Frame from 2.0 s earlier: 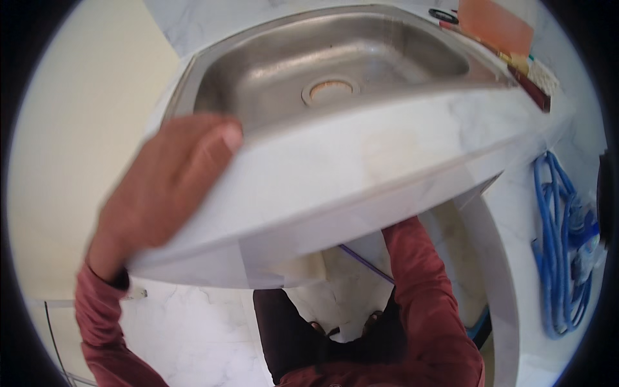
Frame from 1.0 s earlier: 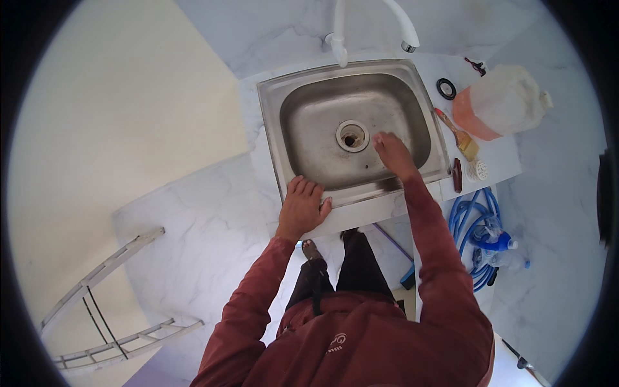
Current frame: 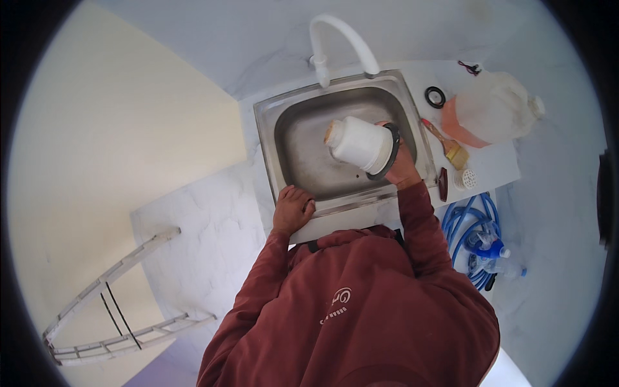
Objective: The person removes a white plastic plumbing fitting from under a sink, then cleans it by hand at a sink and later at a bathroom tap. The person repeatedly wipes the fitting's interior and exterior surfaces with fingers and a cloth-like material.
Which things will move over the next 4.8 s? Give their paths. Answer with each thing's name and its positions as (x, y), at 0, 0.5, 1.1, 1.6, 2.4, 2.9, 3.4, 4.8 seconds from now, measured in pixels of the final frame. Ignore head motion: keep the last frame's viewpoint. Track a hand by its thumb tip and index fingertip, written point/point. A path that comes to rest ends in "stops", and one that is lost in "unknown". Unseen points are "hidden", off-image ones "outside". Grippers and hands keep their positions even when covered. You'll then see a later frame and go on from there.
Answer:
white plastic drain fitting with black gasket: (364, 146) (374, 159) (373, 160) (354, 126) (366, 128) (371, 138) (378, 155) (368, 176)
left hand: (312, 203)/(311, 198) (371, 199)/(352, 128) (389, 208)/(351, 138) (385, 167)/(334, 98) (387, 179)/(370, 98) (337, 119)/(332, 85) (337, 122)/(336, 119) (331, 130)/(341, 132)
right hand: (373, 142)/(375, 130) (362, 155)/(361, 132) (403, 140)/(395, 132) (400, 127)/(394, 122) (397, 112)/(401, 114) (403, 108)/(391, 105) (398, 124)/(383, 112) (381, 132)/(385, 123)

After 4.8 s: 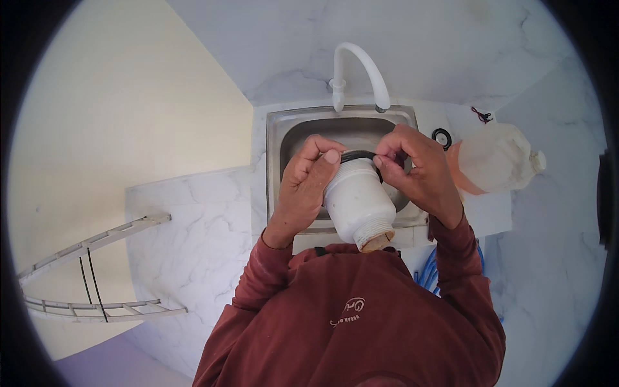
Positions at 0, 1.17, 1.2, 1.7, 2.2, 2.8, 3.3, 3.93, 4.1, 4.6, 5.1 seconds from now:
white plastic drain fitting with black gasket: (359, 200) (317, 160) (316, 160) (337, 150) (335, 132) (322, 128) (307, 138) (313, 133) (308, 136) (296, 143) (279, 134)
dark red handle-shaped scraper: (441, 218) (441, 218) (441, 218) (430, 204) (378, 149) (360, 136) (344, 139) (342, 149) (348, 144) (330, 126) (318, 116)
left hand: (333, 151)/(343, 155) (293, 143)/(313, 140) (291, 142)/(312, 138) (298, 127)/(325, 125) (312, 109)/(326, 121) (297, 97)/(310, 113) (291, 131)/(296, 130) (309, 133)/(309, 140) (285, 134)/(293, 130) (269, 128)/(290, 129) (255, 122)/(273, 123)
right hand: (380, 161)/(385, 154) (438, 216)/(442, 216) (443, 220)/(447, 222) (426, 214)/(432, 197) (369, 162)/(363, 148) (356, 151)/(353, 139) (346, 148)/(338, 152) (339, 114)/(331, 118) (334, 115)/(327, 132) (338, 133)/(329, 129) (309, 120)/(315, 117)

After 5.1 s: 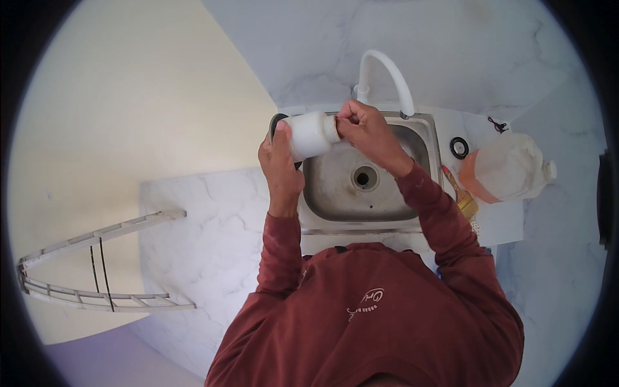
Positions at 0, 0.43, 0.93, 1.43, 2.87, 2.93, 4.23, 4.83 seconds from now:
white plastic drain fitting with black gasket: (307, 135) (322, 148) (325, 143) (330, 115) (315, 122) (316, 122) (343, 125) (345, 146)
dark red handle-shaped scraper: (346, 120) (347, 137) (352, 130) hidden (346, 146) (347, 145) (356, 159) (373, 211)
left hand: (285, 123)/(301, 125) (304, 124)/(320, 128) (302, 123)/(316, 130) (280, 125)/(292, 116) (294, 117)/(321, 111) (295, 117)/(318, 110) (339, 113)/(335, 115) (329, 126)/(357, 139)
right hand: (335, 124)/(340, 121) (351, 136)/(354, 128) (349, 133)/(352, 133) (357, 124)/(356, 127) (359, 154)/(354, 144) (359, 152)/(354, 143) (351, 170)/(348, 165) (370, 223)/(372, 205)

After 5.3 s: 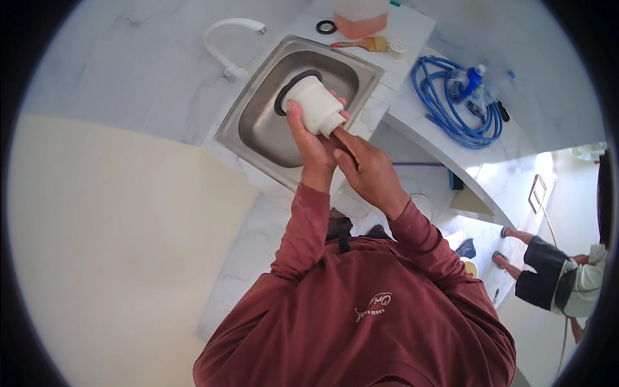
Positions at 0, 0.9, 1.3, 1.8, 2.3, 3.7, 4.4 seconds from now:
white plastic drain fitting with black gasket: (312, 103) (490, 189) (477, 213) (472, 262) (487, 340) outside (501, 385)
dark red handle-shaped scraper: (340, 142) (434, 234) (463, 269) (461, 307) (467, 362) outside outside
left hand: (286, 102)/(318, 90) (502, 187)/(482, 167) (476, 196)/(487, 209) (483, 256)/(480, 250) (495, 350)/(492, 317) outside outside/(507, 377)
right hand: (341, 154)/(337, 133) (475, 222)/(472, 216) (466, 270)/(470, 253) (453, 312)/(467, 306) (462, 362)/(466, 361) outside outside/(493, 386)

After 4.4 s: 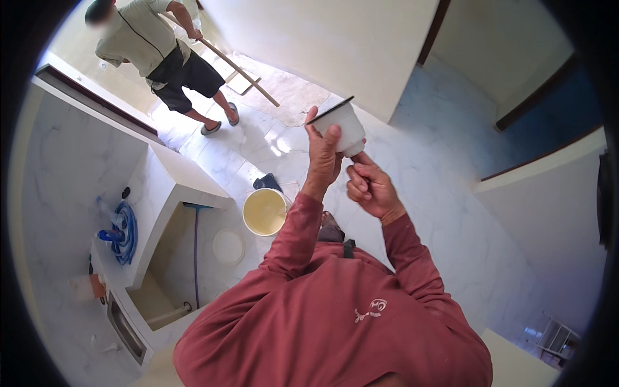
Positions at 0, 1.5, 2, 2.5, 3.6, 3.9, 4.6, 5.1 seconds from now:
white plastic drain fitting with black gasket: (339, 127) (273, 113) (214, 92) (187, 80) (144, 100) (140, 94) (129, 96) (117, 115)
dark red handle-shaped scraper: (361, 172) (270, 77) (212, 72) (184, 69) hidden hidden hidden (107, 102)
left hand: (333, 126)/(330, 112) (258, 116)/(270, 103) (197, 98)/(208, 92) (174, 88)/(178, 87) (135, 106)/(138, 107) (131, 99)/(134, 101) (120, 100)/(124, 101) (111, 121)/(115, 117)
right hand: (360, 168)/(345, 152) (270, 79)/(266, 75) (216, 69)/(213, 70) (183, 69)/(179, 75) (143, 99)/(145, 102) (140, 95)/(139, 100) (132, 95)/(132, 97) (111, 96)/(106, 100)

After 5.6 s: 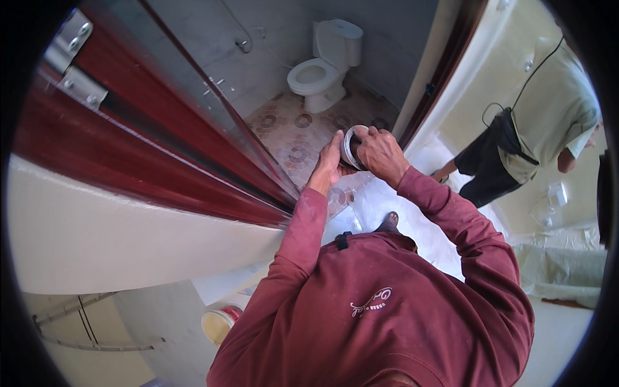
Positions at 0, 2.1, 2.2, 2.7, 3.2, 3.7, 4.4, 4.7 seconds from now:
white plastic drain fitting with black gasket: (351, 148) (262, 75) (258, 77) (255, 80) (259, 70) stops
dark red handle-shaped scraper: hidden (261, 68) (260, 68) (248, 43) (255, 37) hidden hidden hidden
left hand: (341, 131)/(353, 140) (250, 71)/(255, 76) (246, 73)/(252, 77) (248, 82)/(254, 80) (252, 71)/(257, 70) (250, 65)/(255, 64) (254, 70)/(257, 72) (253, 70)/(254, 70)
right hand: (364, 154)/(363, 149) (268, 69)/(268, 70) (266, 67)/(265, 69) (245, 45)/(248, 43) (254, 38)/(253, 38) (258, 61)/(257, 61) (263, 70)/(265, 70) (257, 71)/(256, 71)

